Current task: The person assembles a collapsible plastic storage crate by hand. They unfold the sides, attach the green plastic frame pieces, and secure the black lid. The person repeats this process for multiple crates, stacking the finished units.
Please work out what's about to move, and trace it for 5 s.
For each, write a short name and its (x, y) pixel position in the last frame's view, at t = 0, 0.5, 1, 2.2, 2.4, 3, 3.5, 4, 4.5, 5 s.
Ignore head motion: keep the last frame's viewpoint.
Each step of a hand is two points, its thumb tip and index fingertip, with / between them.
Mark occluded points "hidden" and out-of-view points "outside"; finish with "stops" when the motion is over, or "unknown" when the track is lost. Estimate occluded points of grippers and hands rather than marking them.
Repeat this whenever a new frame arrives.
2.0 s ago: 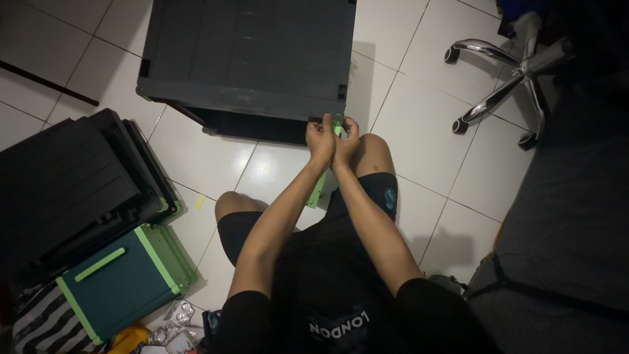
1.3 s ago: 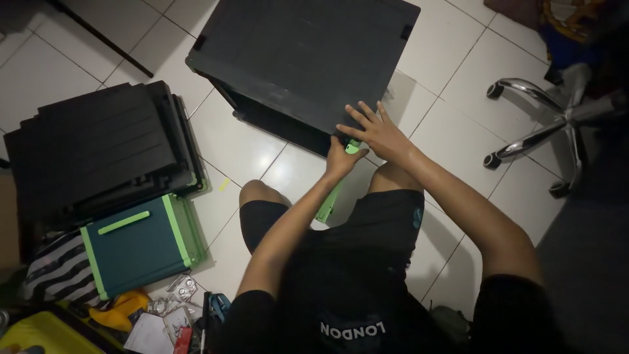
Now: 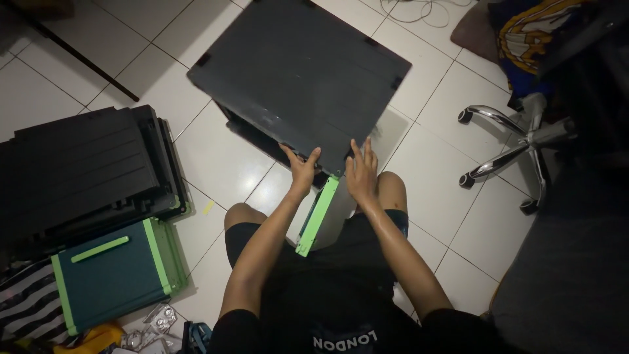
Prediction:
black plastic crate body: (300, 98) (352, 89) (354, 87) (346, 125) (344, 125) (346, 124) (346, 125) (348, 127) (346, 116) (361, 102)
teal door panel with green trim: (316, 216) (316, 216) (299, 197) (238, 197) (230, 197) (232, 194) (232, 194) (232, 201) (220, 196) (258, 199)
black plastic crate lid: (300, 84) (361, 71) (363, 71) (346, 112) (344, 113) (347, 111) (347, 112) (348, 113) (345, 101) (367, 85)
left hand: (319, 150)/(280, 145) (320, 128)/(298, 101) (320, 168)/(312, 150) (272, 202)/(277, 189) (265, 207)/(270, 194) (276, 201)/(272, 190) (277, 197)/(271, 190) (277, 207)/(272, 196) (266, 199)/(260, 188) (304, 191)/(297, 183)
right hand: (349, 160)/(353, 142) (329, 169)/(334, 150) (330, 160)/(326, 138) (286, 195)/(276, 187) (279, 203)/(270, 191) (278, 199)/(278, 185) (278, 199)/(275, 187) (279, 200)/(275, 189) (275, 186)/(273, 182) (305, 170)/(305, 171)

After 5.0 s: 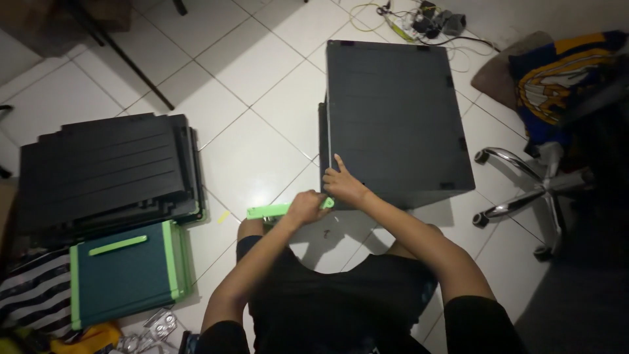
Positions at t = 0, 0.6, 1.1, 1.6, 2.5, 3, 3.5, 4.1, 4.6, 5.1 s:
black plastic crate body: (388, 133) (384, 137) (388, 142) (387, 154) stops
teal door panel with green trim: (288, 210) (305, 228) (287, 220) (251, 241) (273, 197) (245, 205) (138, 262) (128, 272) (125, 270) (110, 290)
black plastic crate lid: (396, 118) (394, 121) (396, 124) (394, 142) stops
left hand: (330, 209)/(324, 201) (347, 230)/(343, 220) (334, 220)/(329, 206) (192, 242)/(192, 232) (281, 264)/(257, 256) (249, 268)/(225, 255) (182, 292)/(167, 294) (163, 290)/(155, 293) (167, 297)/(142, 313) (296, 247)/(292, 235)
right hand: (332, 189)/(332, 190) (344, 199)/(337, 197) (346, 208)/(334, 203) (314, 209)/(316, 178) (272, 210)/(264, 219) (272, 200)/(285, 185) (246, 243)/(245, 221) (245, 261)/(242, 244) (251, 254)/(250, 238) (306, 237)/(305, 219)

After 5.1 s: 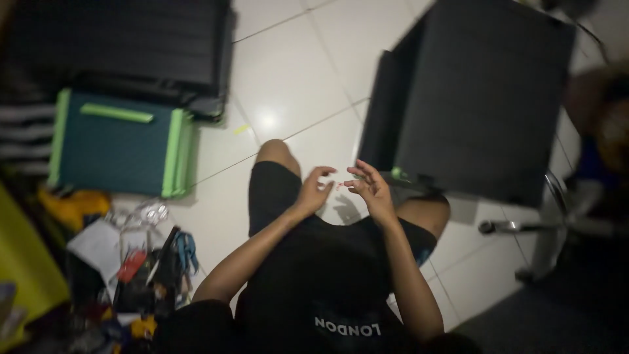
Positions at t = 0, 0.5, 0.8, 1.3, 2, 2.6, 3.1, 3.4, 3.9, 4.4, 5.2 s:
black plastic crate body: (462, 113) (462, 113) (473, 118) (453, 118) (463, 123) (478, 144) (475, 147) (476, 146) (478, 144) (486, 146) (474, 109)
black plastic crate lid: (486, 98) (486, 98) (502, 110) (480, 103) (486, 108) (499, 134) (495, 138) (497, 139) (497, 136) (502, 139) (488, 95)
left hand: (334, 183)/(334, 170) (408, 170)/(399, 148) (428, 138)/(419, 128) (440, 179)/(424, 167) (419, 119)/(393, 110) (375, 190)/(366, 168) (385, 172)/(383, 144) (381, 171)/(384, 145) (382, 174)/(385, 141) (378, 171)/(383, 137) (360, 108)/(342, 86)
right hand: (355, 181)/(358, 162) (430, 187)/(438, 180) (436, 180)/(446, 174) (474, 190)/(478, 183) (498, 172)/(509, 162) (404, 188)/(417, 148) (387, 180)/(382, 157) (392, 184)/(386, 161) (394, 183)/(387, 163) (402, 182)/(394, 170) (479, 206)/(535, 202)

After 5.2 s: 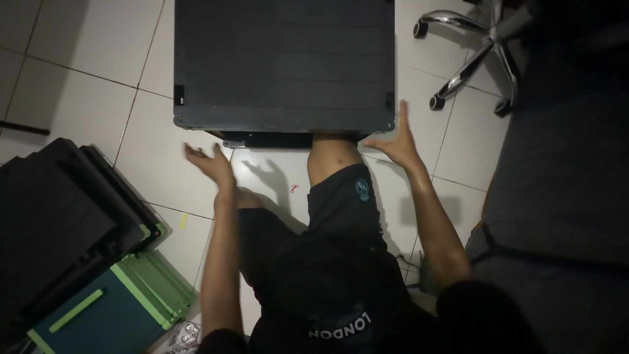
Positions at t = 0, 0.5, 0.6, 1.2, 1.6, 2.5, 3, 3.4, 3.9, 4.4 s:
black plastic crate body: (287, 74) (268, 67) (266, 65) (249, 67) (261, 75) (241, 68) (232, 81) (231, 64) (244, 58) (252, 72)
black plastic crate lid: (285, 54) (265, 50) (263, 49) (244, 56) (256, 62) (232, 54) (222, 65) (220, 44) (239, 46) (243, 57)
left hand: (218, 145)/(187, 142) (327, 116)/(324, 109) (331, 108)/(328, 104) (290, 124)/(298, 118) (283, 137)/(290, 132) (264, 129)/(274, 125) (234, 140)/(240, 141) (193, 124)/(199, 123) (258, 155)/(213, 164) (252, 168)/(213, 164)
right hand: (364, 143)/(403, 99) (347, 126)/(367, 100) (350, 123)/(367, 96) (308, 132)/(335, 105) (303, 149)/(338, 121) (287, 142)/(321, 111) (343, 57)/(365, 40) (323, 82)/(342, 65) (287, 188)/(293, 162) (333, 120)/(330, 115)

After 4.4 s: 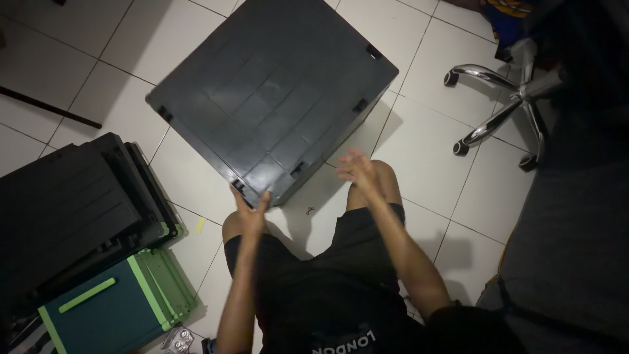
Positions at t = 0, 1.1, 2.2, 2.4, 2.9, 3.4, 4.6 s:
black plastic crate body: (280, 106) (282, 113) (287, 119) (285, 121) (288, 114) (291, 120) (293, 132)
black plastic crate lid: (273, 93) (278, 99) (284, 107) (283, 109) (284, 98) (287, 102) (290, 108)
left hand: (269, 193)/(233, 185) (358, 178)/(360, 154) (397, 174)/(400, 159) (401, 175)/(398, 159) (399, 161)/(394, 156) (403, 158)/(404, 154) (234, 192)/(196, 174)
right hand: (351, 156)/(348, 150) (386, 143)/(385, 148) (390, 170)/(396, 160) (389, 166)/(396, 159) (384, 156)/(385, 156) (376, 176)/(374, 167) (349, 168)/(345, 168)

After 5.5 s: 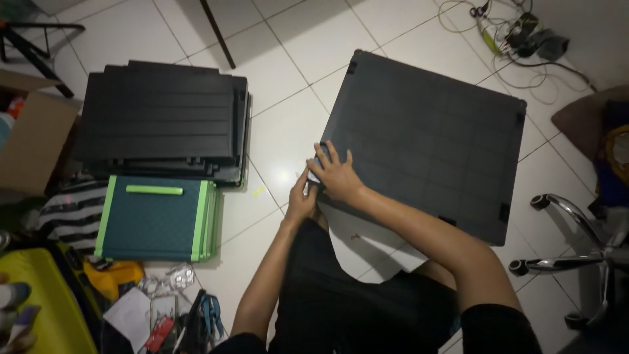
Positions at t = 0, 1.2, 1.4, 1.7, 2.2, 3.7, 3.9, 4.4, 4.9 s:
black plastic crate body: (415, 157) (410, 150) (407, 150) (405, 145) (410, 153) (407, 202) stops
black plastic crate lid: (423, 143) (419, 140) (416, 140) (414, 137) (419, 141) (427, 124) (427, 125) (428, 115) (287, 137)
left hand: (315, 185)/(307, 164) (314, 188)/(312, 175) (312, 188)/(311, 178) (314, 183)/(307, 169) (318, 182)/(317, 172) (351, 137)/(342, 134) (352, 135)/(344, 131) (335, 147)/(323, 136) (237, 228)/(232, 215)
right hand: (324, 189)/(308, 159) (314, 186)/(311, 168) (313, 183)/(309, 168) (315, 182)/(311, 167) (315, 184)/(314, 171) (421, 195)/(413, 189) (433, 176)/(427, 169) (436, 187)/(432, 168) (341, 176)/(335, 173)

